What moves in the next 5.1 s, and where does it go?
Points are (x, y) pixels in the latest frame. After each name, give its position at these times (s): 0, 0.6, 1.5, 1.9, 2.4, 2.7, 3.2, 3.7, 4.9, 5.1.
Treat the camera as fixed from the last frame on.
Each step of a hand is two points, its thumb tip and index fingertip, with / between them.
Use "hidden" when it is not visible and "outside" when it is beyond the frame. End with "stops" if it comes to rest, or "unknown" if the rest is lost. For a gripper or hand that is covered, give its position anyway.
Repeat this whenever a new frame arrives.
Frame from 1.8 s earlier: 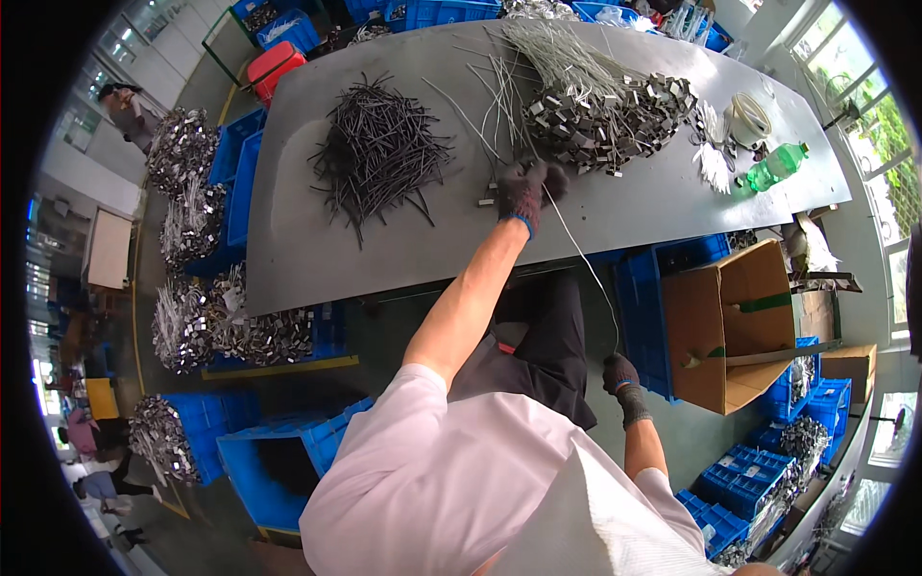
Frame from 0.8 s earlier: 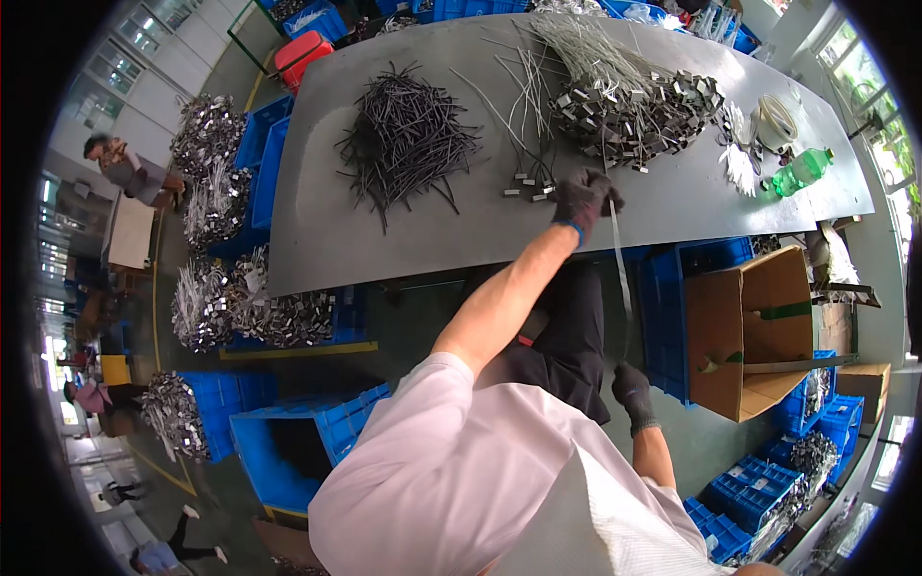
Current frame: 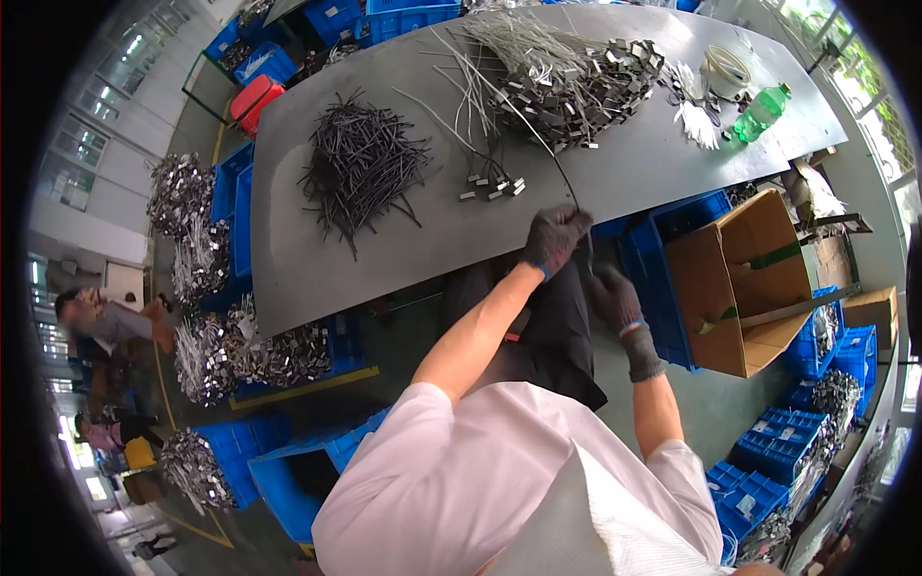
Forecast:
white wire with metal clip: (539, 140) (486, 125) hidden hidden hidden hidden hidden hidden hidden hidden
white wire with metal clip: hidden hidden (586, 103) (594, 258) (545, 215) (543, 215) (571, 214) (567, 220) (525, 211) (531, 209)
short black sleeve: (565, 180) (492, 162) hidden hidden hidden hidden hidden hidden hidden hidden
short black sleeve: hidden hidden hidden (432, 207) (428, 107) (426, 112) (476, 213) (464, 211) (412, 124) (450, 130)
left hand: (584, 212)/(584, 224) (507, 175)/(516, 187) (415, 221)/(408, 223) (442, 213)/(447, 214) (471, 123)/(475, 124) (463, 124)/(465, 127) (401, 170)/(403, 171) (501, 216)/(485, 222) (440, 123)/(445, 126) (471, 133)/(474, 136)
right hand: (596, 289)/(596, 278) (600, 157)/(604, 145) (634, 206)/(636, 217) (638, 351)/(634, 360) (620, 300)/(622, 307) (621, 301)/(620, 310) (630, 312)/(628, 318) (630, 321)/(627, 326) (610, 295)/(610, 304) (606, 290)/(606, 298)

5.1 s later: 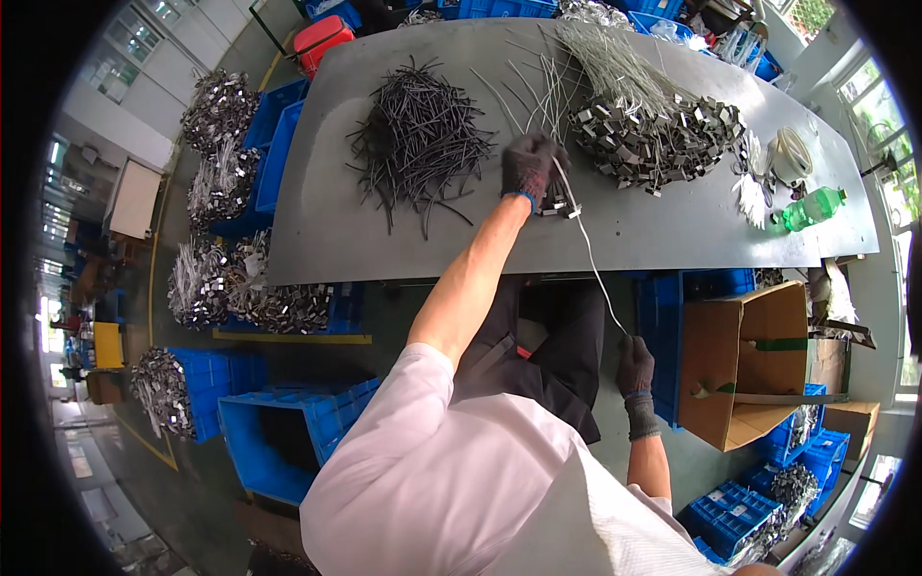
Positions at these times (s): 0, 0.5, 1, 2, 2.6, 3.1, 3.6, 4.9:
white wire with metal clip: (588, 242) (580, 248) (568, 169) (594, 162) (586, 159) (557, 140) hidden hidden
white wire with metal clip: hidden hidden hidden hidden hidden hidden (660, 201) (597, 268)
short black sleeve: (530, 135) (553, 142) (571, 184) (587, 183) (594, 229) (556, 179) hidden hidden
short black sleeve: hidden (452, 210) (452, 210) (452, 210) (452, 210) (452, 210) hidden (507, 126)
left hand: (549, 145)/(550, 149) (570, 157)/(572, 166) (590, 214)/(593, 211) (590, 210)/(593, 218) (607, 263)/(604, 271) (532, 187)/(518, 195) (458, 209)/(447, 211) (552, 147)/(555, 152)
right hand: (628, 337)/(624, 344) (604, 338)/(602, 348) (611, 256)/(598, 267) (595, 287)/(596, 279) (622, 252)/(590, 244) (647, 182)/(659, 184) (638, 233)/(634, 239) (620, 373)/(620, 375)

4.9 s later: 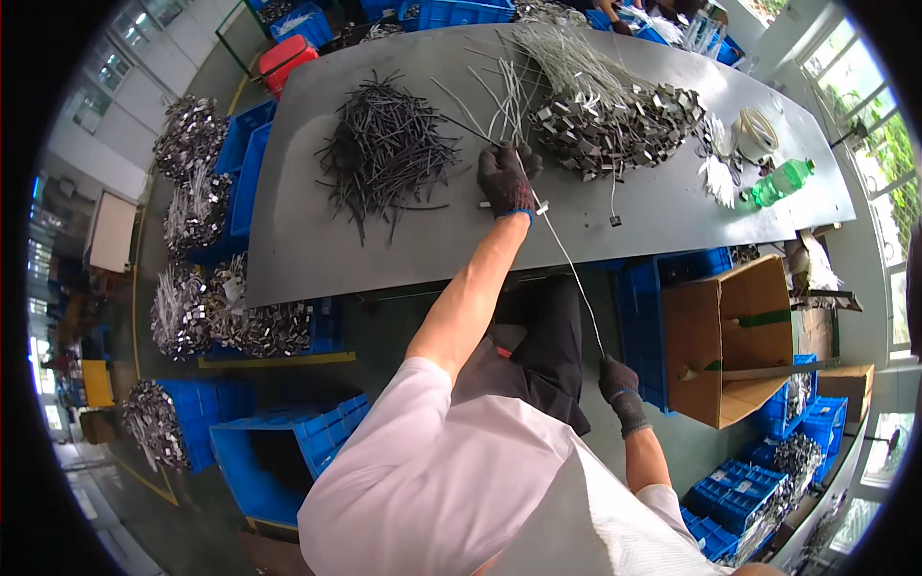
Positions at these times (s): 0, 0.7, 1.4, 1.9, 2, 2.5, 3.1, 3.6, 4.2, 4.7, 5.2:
white wire with metal clip: (569, 261) (572, 263) (573, 141) (520, 129) (518, 131) hidden hidden hidden hidden hidden hidden
white wire with metal clip: (614, 187) (614, 187) (614, 187) (613, 171) (615, 180) (620, 197) (591, 249) (572, 251) (539, 134) hidden hidden
white wire with metal clip: hidden hidden hidden hidden hidden hidden hidden hidden hidden (617, 175) (634, 184)
short black sleeve: (468, 130) (512, 151) (582, 221) (519, 169) (518, 170) hidden hidden hidden hidden hidden hidden
short black sleeve: (424, 207) (424, 207) (424, 207) (424, 207) (424, 207) (434, 211) (449, 192) (470, 166) (557, 196) hidden hidden
left hand: (513, 146)/(517, 150) (521, 155)/(526, 162) (584, 254)/(575, 260) (518, 186)/(518, 194) (511, 186)/(509, 194) (436, 205)/(415, 206) (503, 198)/(505, 197) (515, 141)/(520, 149) (569, 231)/(569, 237) (426, 213)/(413, 211) (428, 217)/(426, 221)
right hand: (603, 363)/(605, 365) (602, 373)/(603, 375) (569, 264)/(589, 242) (596, 201)/(615, 192) (602, 207)/(626, 196) (597, 282)/(593, 278) (596, 372)/(591, 367) (600, 366)/(597, 362) (568, 223)/(582, 208) (605, 177)/(625, 176) (614, 293)/(617, 281)

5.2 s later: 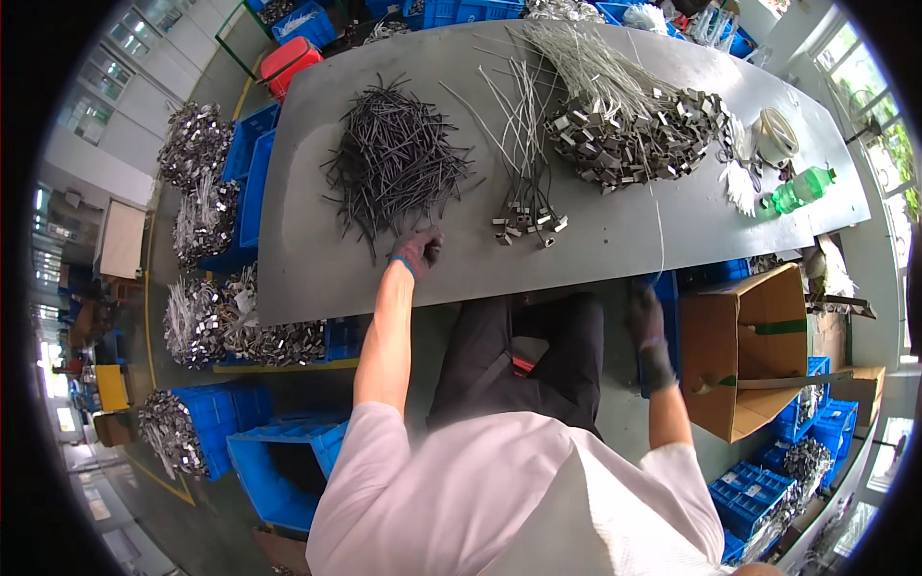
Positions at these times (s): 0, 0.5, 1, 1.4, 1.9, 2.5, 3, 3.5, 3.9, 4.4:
white wire with metal clip: (654, 194) (586, 253) (591, 256) (543, 137) (532, 138) hidden hidden hidden hidden hidden
white wire with metal clip: hidden hidden hidden hidden hidden (632, 188) (628, 305) (593, 277) (574, 186) (535, 150)
short black sleeve: (429, 223) (481, 196) (554, 163) (577, 198) (544, 188) hidden hidden hidden hidden hidden
short black sleeve: (473, 187) (473, 187) (473, 187) (473, 187) (473, 187) (487, 184) (500, 182) (480, 144) (578, 193) (544, 194)
left hand: (441, 232)/(439, 236) (561, 194)/(565, 196) (566, 165)/(567, 182) (585, 225)/(585, 239) (548, 209)/(552, 217) (454, 214)/(450, 210) (517, 203)/(517, 205) (539, 167)/(544, 172) (591, 210)/(594, 222) (559, 218)/(556, 231)
right hand: (632, 308)/(635, 296) (614, 375)/(612, 373) (621, 375)/(620, 371) (592, 264)/(597, 246) (558, 216)/(572, 208) (624, 200)/(630, 203) (620, 426)/(618, 422) (619, 388)/(618, 384) (605, 331)/(606, 319) (581, 213)/(594, 200)

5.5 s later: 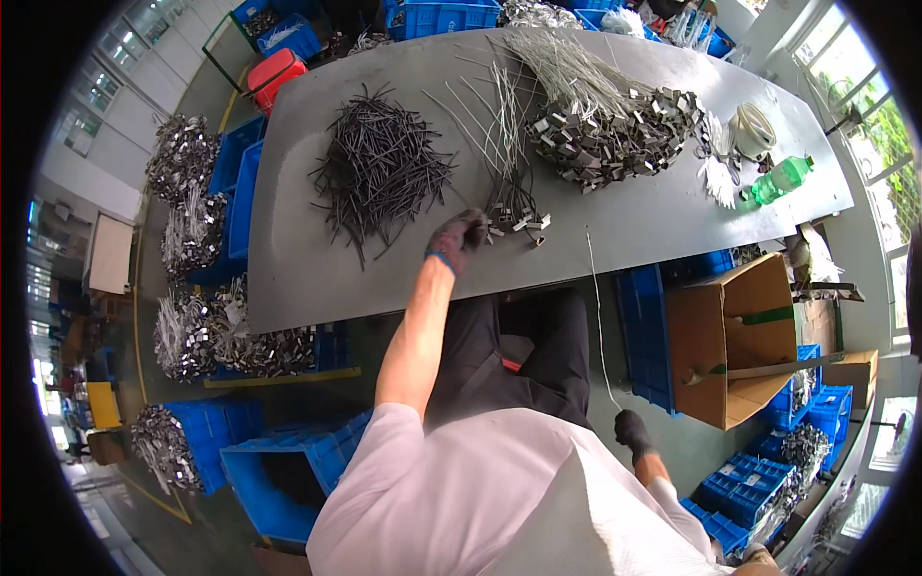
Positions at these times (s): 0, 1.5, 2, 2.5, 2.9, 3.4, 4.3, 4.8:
white wire with metal clip: (599, 317) (522, 156) hidden hidden hidden hidden hidden hidden
white wire with metal clip: hidden hidden (585, 190) (597, 204) (615, 288) (575, 267) (524, 141) hidden
short black sleeve: (460, 196) (527, 190) hidden hidden hidden hidden hidden hidden
short black sleeve: hidden hidden (392, 242) (405, 238) (434, 204) (485, 148) (536, 196) hidden
left hand: (474, 212)/(474, 212) (534, 202)/(531, 216) (380, 256)/(366, 255) (410, 260)/(409, 265) (483, 221)/(486, 223) (509, 154)/(511, 154) (550, 220)/(552, 230) (370, 250)/(360, 255)
right hand: (624, 396)/(627, 391) (567, 200)/(572, 198) (574, 195)/(588, 182) (594, 257)/(596, 256) (614, 406)/(616, 399) (610, 369)/(611, 365) (560, 221)/(569, 210) (625, 163)/(635, 159)

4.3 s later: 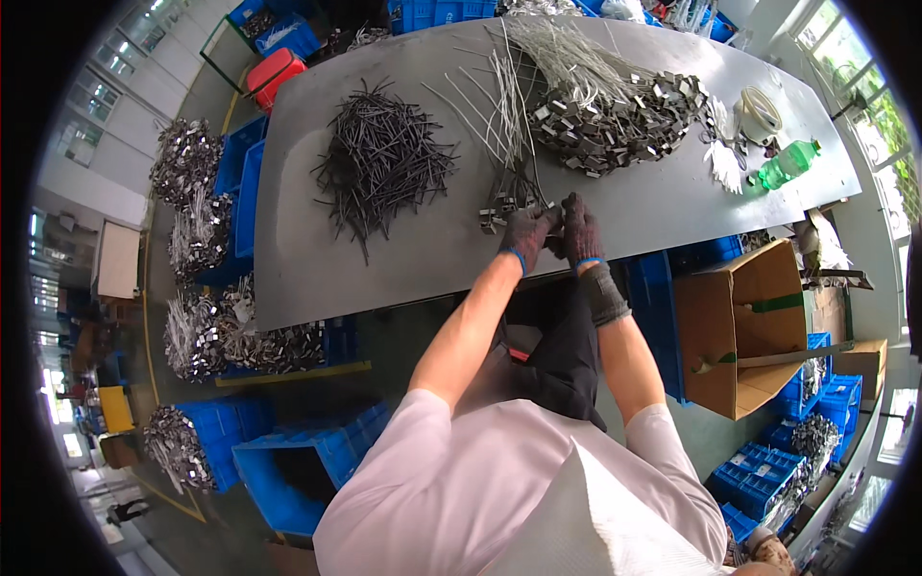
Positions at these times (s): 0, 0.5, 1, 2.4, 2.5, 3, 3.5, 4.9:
white wire with metal clip: hidden (637, 142) (635, 157) (556, 145) (560, 139) (517, 155) hidden hidden
white wire with metal clip: hidden hidden hidden hidden hidden hidden (622, 139) (561, 225)
short black sleeve: hidden hidden (353, 235) (565, 178) (568, 199) (531, 199) hidden hidden
left hand: (553, 208)/(556, 218) (374, 243)/(365, 249) (381, 251)/(372, 255) (578, 206)/(577, 218) (584, 227)/(581, 237) (551, 223)/(549, 235) (476, 192)/(467, 200) (533, 162)/(536, 165)
right hand: (564, 209)/(573, 198) (628, 149)/(639, 144) (635, 253)/(638, 249) (595, 289)/(597, 277) (584, 261)/(592, 238) (550, 239)/(560, 208) (616, 143)/(620, 146) (610, 341)/(614, 343)

